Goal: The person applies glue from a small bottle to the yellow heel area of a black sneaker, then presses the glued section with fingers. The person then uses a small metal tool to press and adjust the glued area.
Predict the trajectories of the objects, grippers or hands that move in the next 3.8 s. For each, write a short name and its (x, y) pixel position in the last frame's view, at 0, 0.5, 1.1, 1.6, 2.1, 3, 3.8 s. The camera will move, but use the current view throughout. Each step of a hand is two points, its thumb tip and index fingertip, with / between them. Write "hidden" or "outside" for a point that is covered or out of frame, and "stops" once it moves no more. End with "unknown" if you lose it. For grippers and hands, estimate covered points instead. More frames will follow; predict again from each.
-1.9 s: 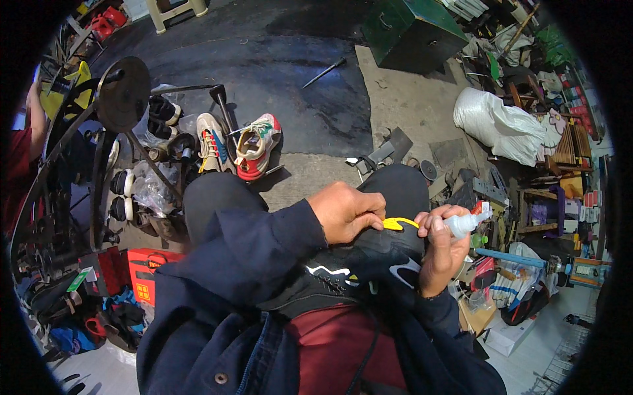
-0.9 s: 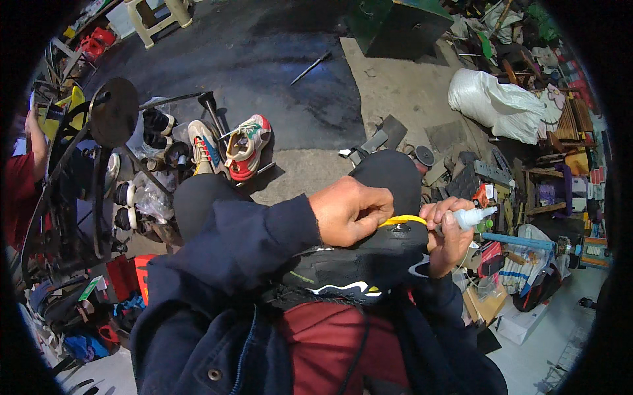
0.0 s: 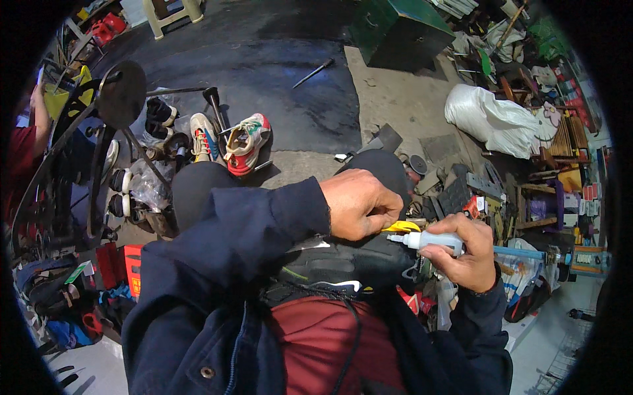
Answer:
black sneaker with yellow heel: (346, 265) (342, 260) (342, 257) (343, 250) (343, 245) (343, 251) (340, 253)
small white glue bottle: (433, 242) (416, 234) (422, 231) (461, 205) (451, 218) (457, 224) (454, 217)
left hand: (382, 220)/(384, 220) (378, 216)/(377, 215) (373, 211)/(373, 212) (370, 204)/(370, 204) (364, 202)/(365, 201) (352, 213)/(357, 204) (349, 210)/(355, 208)
right hand: (423, 252)/(433, 230) (401, 241)/(416, 224) (409, 235)/(422, 218) (454, 220)/(467, 194) (427, 217)/(441, 206) (433, 224)/(447, 211) (429, 216)/(443, 203)

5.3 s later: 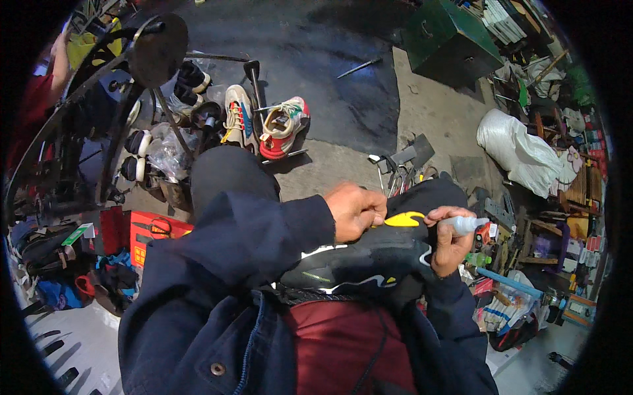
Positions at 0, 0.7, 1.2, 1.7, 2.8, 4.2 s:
black sneaker with yellow heel: (358, 259) (358, 273) (356, 275) (358, 273) (360, 264) (387, 260)
small white glue bottle: (462, 226) (434, 256) (423, 243) (460, 242) (467, 241) (461, 238)
left hand: (380, 220)/(380, 220) (394, 229)/(393, 228) (392, 229)/(392, 228) (390, 226)/(392, 228) (376, 233)/(381, 233) (395, 234)/(381, 226)
right hand: (443, 224)/(453, 212) (424, 265)/(432, 243) (414, 248)/(428, 235) (457, 244)/(467, 225) (447, 233)/(455, 231) (443, 226)/(443, 231)

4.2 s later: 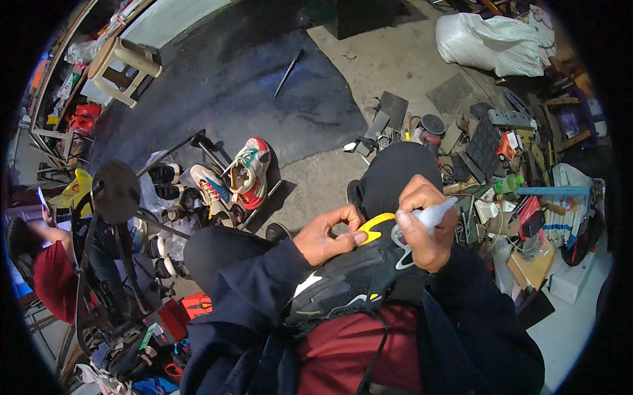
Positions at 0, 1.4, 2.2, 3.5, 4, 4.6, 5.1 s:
black sneaker with yellow heel: (356, 275) (340, 281) stops
small white glue bottle: (431, 215) (398, 224) (406, 221) (398, 224) (397, 224) (393, 224) (390, 226)
left hand: (365, 238)/(349, 236) (359, 249)/(350, 239) (339, 250)/(338, 249) (340, 250)/(336, 248) (339, 245)/(334, 249) (346, 246)/(339, 246) (349, 246)/(345, 246)
right hand: (399, 215)/(405, 217) (368, 224)/(379, 228) (372, 221)/(382, 226) (366, 224)/(378, 227) (363, 225)/(376, 227) stops

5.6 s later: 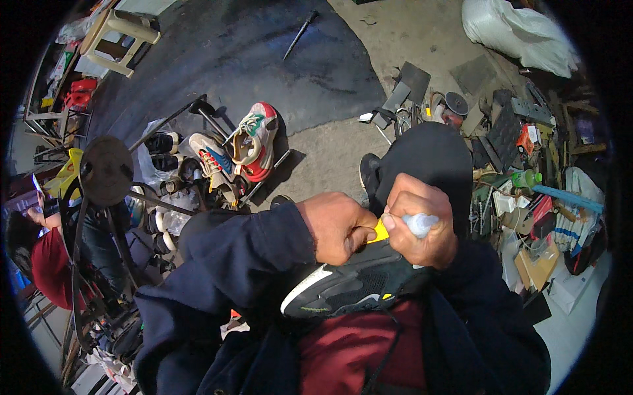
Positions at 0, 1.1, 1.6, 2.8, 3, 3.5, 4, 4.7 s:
black sneaker with yellow heel: (356, 277) (366, 278) (355, 286) (349, 284) (345, 283) (344, 283) (344, 281) (350, 283)
small white glue bottle: (418, 224) (451, 229) (424, 238) (413, 227) stops
left hand: (367, 237)/(363, 239) (375, 236)/(371, 238) (378, 235)/(377, 233) (373, 238)/(378, 231) (365, 236)/(367, 233) (357, 240)/(354, 240) (354, 240)/(350, 241) (356, 245)/(358, 239)
right hand: (389, 217)/(398, 220) (446, 211)/(440, 223) (389, 232)/(402, 232) (376, 226)/(393, 223) stops

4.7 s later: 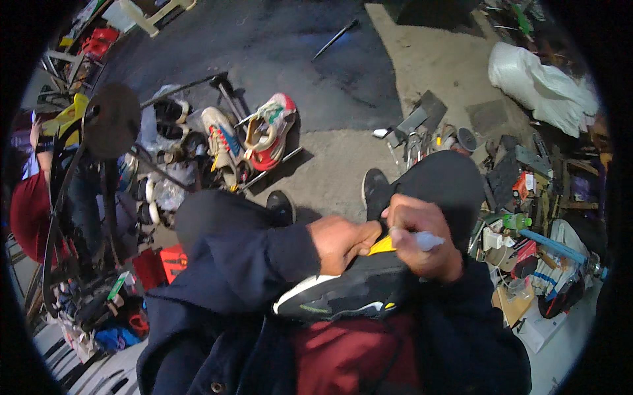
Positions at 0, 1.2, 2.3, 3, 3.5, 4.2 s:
black sneaker with yellow heel: (352, 286) (368, 287) (364, 291) (376, 282) (365, 285) (364, 268)
small white glue bottle: (423, 240) (401, 239) (402, 238) (424, 234) (428, 219) (456, 230)
left hand: (361, 251)/(364, 245) (348, 250)/(363, 240) (349, 247)/(356, 245) (339, 325)/(347, 319) (404, 332)/(414, 300) (418, 324)/(407, 284)
right hand: (391, 234)/(405, 234) (378, 235)/(391, 233) (379, 234)/(392, 232) (393, 229)/(407, 231) (400, 216)/(415, 219) (438, 214)/(440, 228)

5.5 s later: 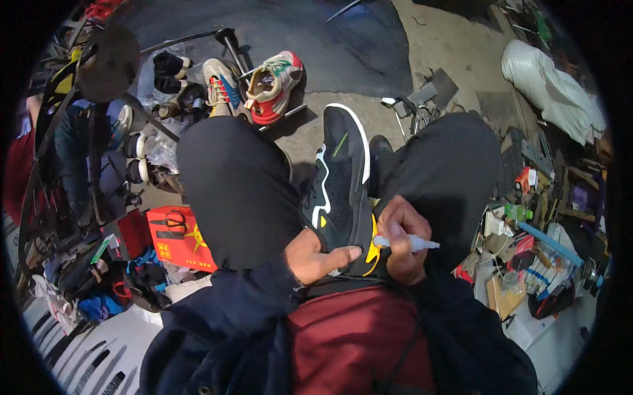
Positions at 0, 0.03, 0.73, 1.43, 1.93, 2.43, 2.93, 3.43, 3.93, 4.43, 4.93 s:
black sneaker with yellow heel: (342, 193) (343, 192) (329, 182) (321, 182) (321, 179) (323, 182) (324, 183) (322, 186) stops
small white glue bottle: (408, 243) (406, 242) (397, 238) (395, 224) (398, 226) (391, 213) (395, 207) (383, 205) (392, 211) (385, 203) (398, 208)
left hand: (350, 258)/(359, 236) (353, 254)/(360, 231) (346, 244)/(350, 208) (344, 237)/(347, 206) (346, 240)/(349, 205) (344, 244)/(346, 209) (339, 247)/(340, 204) (340, 251)/(340, 208) (342, 249)/(345, 208) (342, 251)/(342, 208) (338, 242)/(341, 206)
right hand: (391, 225)/(393, 234) (390, 225)/(393, 233) (379, 223)/(381, 230) (372, 210)/(377, 216) (368, 211)/(377, 220) (370, 194)/(375, 210) (377, 188)/(377, 205) (356, 191)/(364, 208) (368, 195)/(374, 212) (364, 186)/(369, 202) (378, 188)/(382, 208)

